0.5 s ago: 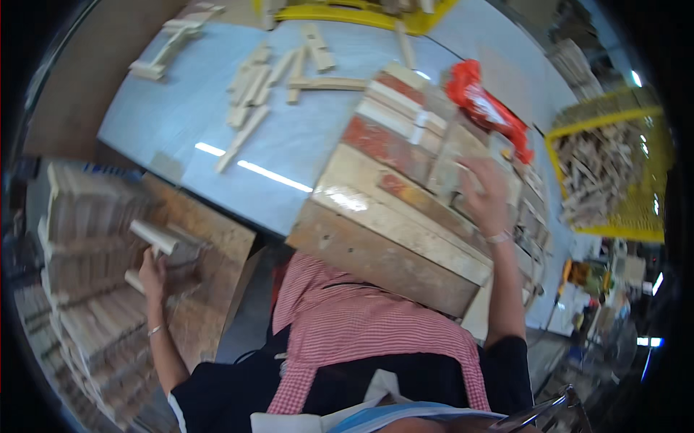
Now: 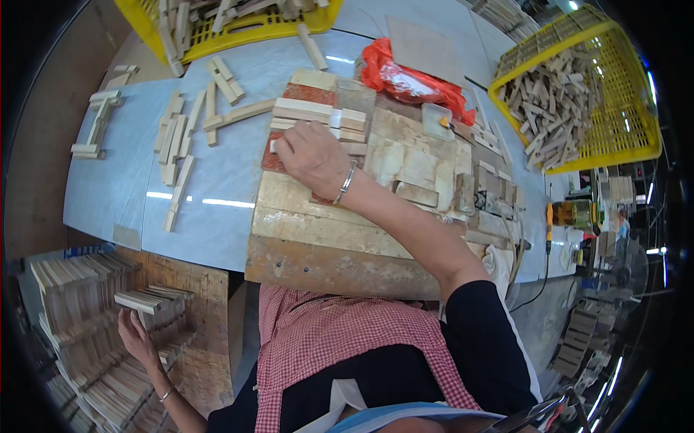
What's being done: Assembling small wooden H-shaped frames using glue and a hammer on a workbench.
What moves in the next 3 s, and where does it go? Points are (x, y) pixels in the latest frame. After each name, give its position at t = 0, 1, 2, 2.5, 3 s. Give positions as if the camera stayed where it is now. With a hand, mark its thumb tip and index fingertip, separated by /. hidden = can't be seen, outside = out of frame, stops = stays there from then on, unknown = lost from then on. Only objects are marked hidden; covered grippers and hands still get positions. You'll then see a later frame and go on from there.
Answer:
pale wooden side rail: (314, 145) (374, 151) (376, 158) (374, 149) (380, 160)
notched wooden crosspiece: hidden hidden (404, 181) (390, 177) (413, 185)
left hand: (134, 314)/(126, 309) (372, 181)/(381, 160) (356, 178)/(382, 157) (375, 188)/(387, 162) (426, 235)/(427, 190)
right hand: (289, 155)/(286, 147) (414, 125)/(413, 118) (425, 189)/(425, 180) (407, 185)/(411, 177) (397, 126)/(394, 123)

